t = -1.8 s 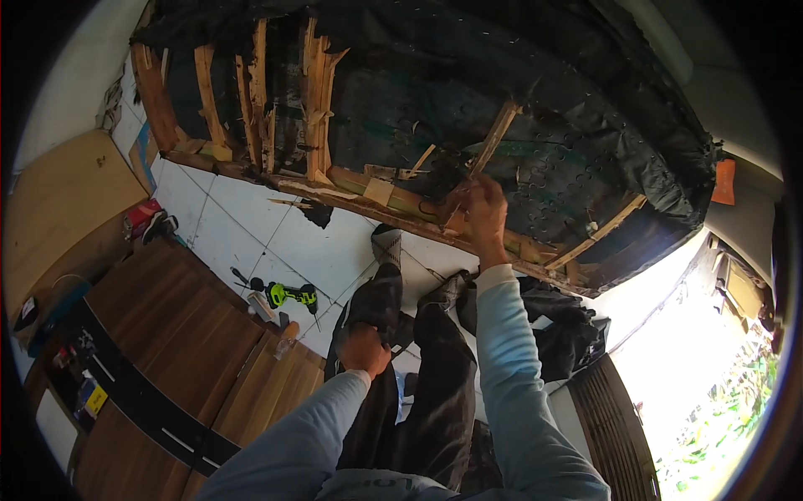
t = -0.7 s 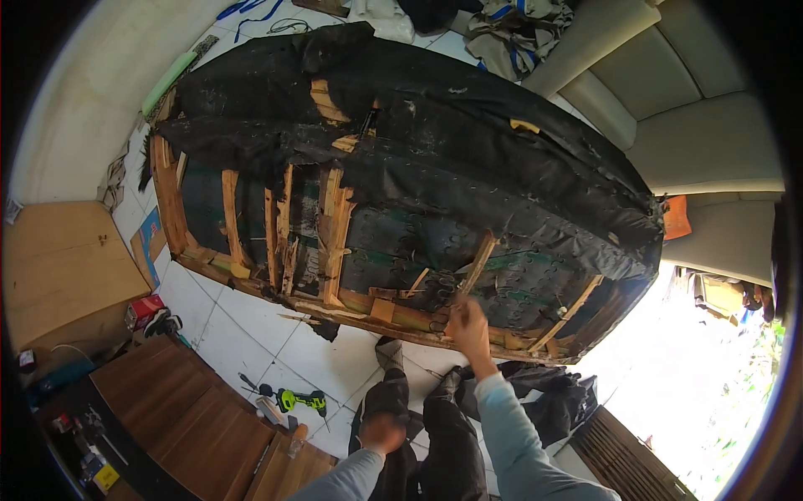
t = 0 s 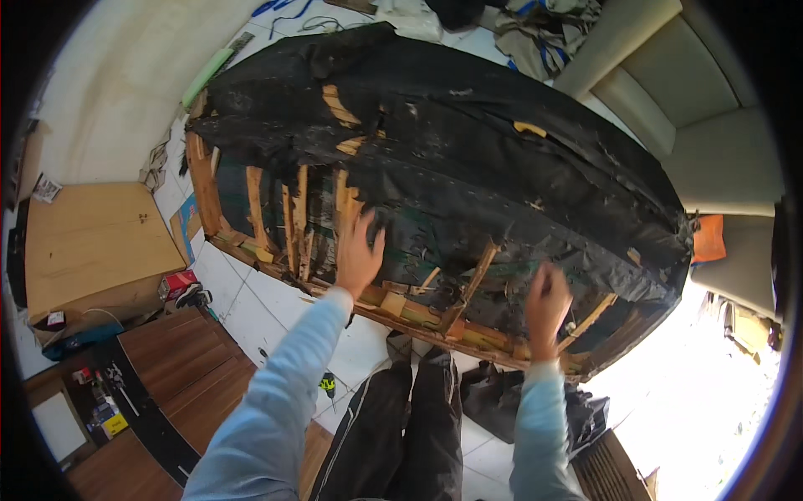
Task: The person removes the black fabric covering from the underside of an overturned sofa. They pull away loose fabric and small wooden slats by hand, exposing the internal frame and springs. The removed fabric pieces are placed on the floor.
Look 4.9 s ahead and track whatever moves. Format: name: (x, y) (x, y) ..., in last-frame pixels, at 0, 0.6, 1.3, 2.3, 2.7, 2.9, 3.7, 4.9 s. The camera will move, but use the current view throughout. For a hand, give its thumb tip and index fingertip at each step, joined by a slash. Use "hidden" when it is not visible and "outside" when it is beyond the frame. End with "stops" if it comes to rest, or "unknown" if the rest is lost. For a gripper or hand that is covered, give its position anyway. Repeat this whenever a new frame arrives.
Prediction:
overturned wooden-framed sofa: (433, 194) (453, 206) (461, 208) (448, 235) (450, 228) (453, 200) stops
left hand: (382, 233)/(371, 213) (478, 158)/(462, 146) (495, 164)/(474, 163) (496, 166)/(473, 168) (453, 167)/(452, 156) (366, 382)/(355, 366) (467, 454)/(456, 437) (447, 413)/(428, 406)
right hand: (539, 272)/(540, 269) (548, 199)/(550, 207) (562, 186)/(565, 186) (559, 193)/(561, 199) (547, 192)/(550, 192) (582, 235)/(582, 225) (642, 438)/(641, 433) (656, 335)/(654, 327)

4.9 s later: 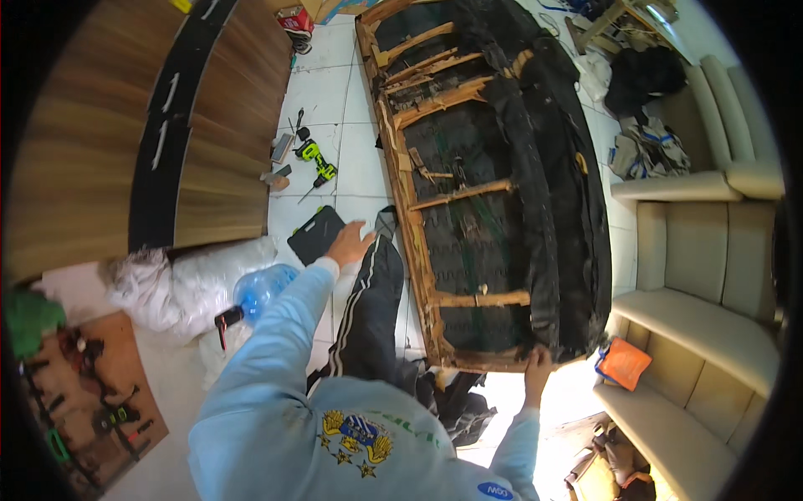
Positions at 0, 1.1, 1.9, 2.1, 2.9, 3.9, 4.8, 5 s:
left hand: (377, 232)/(365, 222) (433, 81)/(415, 94) (390, 145)/(380, 147) (356, 242)/(349, 244) (317, 369)/(320, 367) (468, 405)/(460, 388) (544, 367)/(538, 359) (489, 377)/(486, 369)
right hand: (534, 354)/(535, 351) (459, 357)/(458, 361) (456, 361)/(458, 361) (454, 378)/(456, 376) (475, 454)/(474, 450) (476, 491)/(473, 488) outside (498, 498)/(497, 495)

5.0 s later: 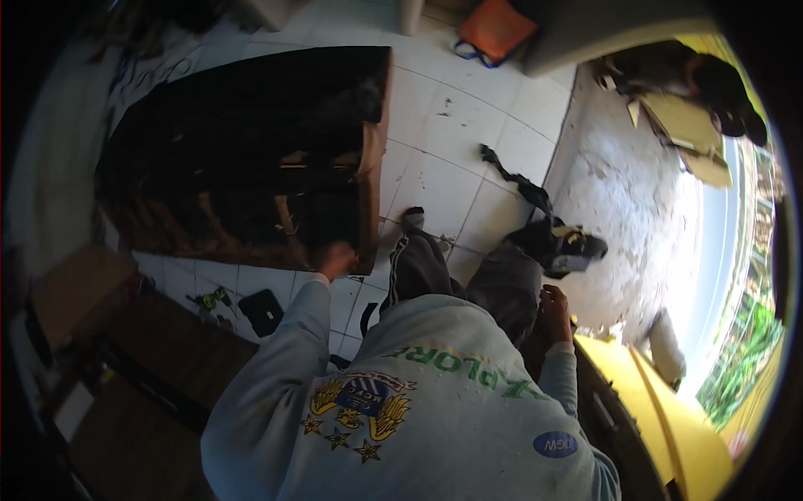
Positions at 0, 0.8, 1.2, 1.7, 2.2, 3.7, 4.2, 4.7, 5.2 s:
black fabric sofa covering: (245, 100) (245, 100) (245, 100) (305, 89) (294, 90) (215, 88) (241, 62) (231, 65) (181, 104)
left hand: (352, 251)/(350, 247) (437, 192)/(422, 195) (470, 149)/(439, 156) (440, 95)/(428, 115) (440, 83)/(443, 97) (302, 34)/(317, 46) (310, 42)/(323, 47) (280, 43)/(291, 49) (247, 85)/(274, 92)
right hand: (543, 292)/(545, 287) (484, 108)/(481, 102) (375, 122)/(371, 112) (374, 114)/(373, 113) (390, 124)/(390, 114) (265, 47)/(263, 49) (208, 70)/(204, 75) (199, 79)/(200, 75) (154, 145)/(147, 136)

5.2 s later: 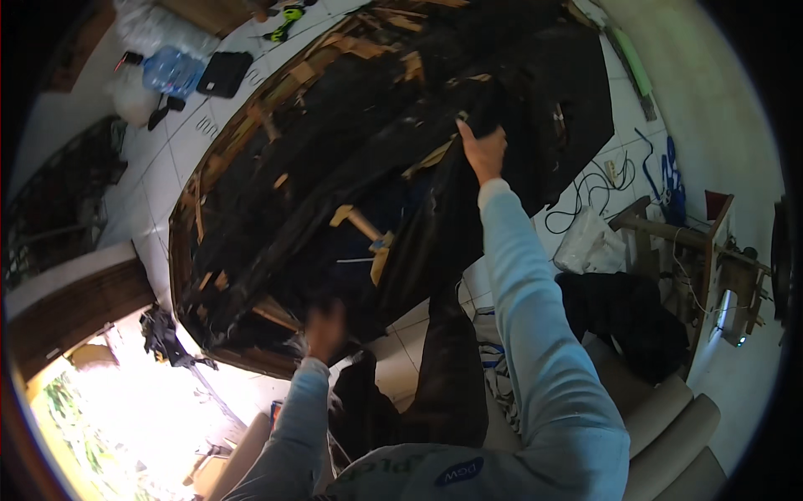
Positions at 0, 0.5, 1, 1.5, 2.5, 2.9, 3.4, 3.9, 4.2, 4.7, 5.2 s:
black fabric sofa covering: (458, 213) (483, 181) (501, 238) (493, 258) (490, 246) (539, 128) (549, 100) (555, 91) (558, 88) (570, 82) (560, 80)
left hand: (339, 310)/(310, 315) (396, 170)/(367, 146) (397, 133)/(379, 123) (396, 128)/(379, 124) (401, 131)/(386, 131) (391, 141)/(379, 140) (389, 138)/(374, 131) (506, 49)/(479, 45) (504, 48)/(481, 53) (503, 53)/(484, 54) (503, 54)/(488, 57)
right hand: (459, 125)/(504, 125) (482, 109)/(482, 110) (548, 228)/(544, 225) (524, 192)/(545, 197) (499, 216)/(507, 216) (551, 98)/(538, 103) (588, 137)/(597, 137) (540, 93)/(536, 85) (541, 91)/(539, 88) (583, 115)/(581, 111) (561, 64)/(566, 64)

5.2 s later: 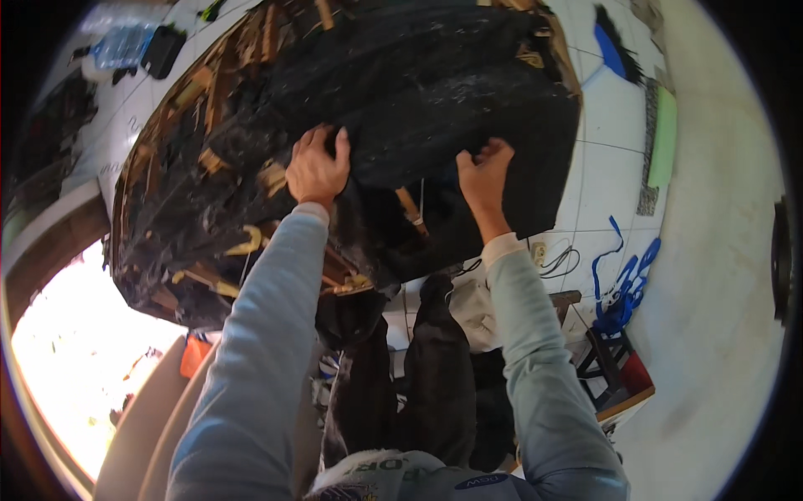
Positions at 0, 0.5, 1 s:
right hand: (464, 146)/(490, 138) (533, 138)/(514, 117) (516, 155)/(493, 161)

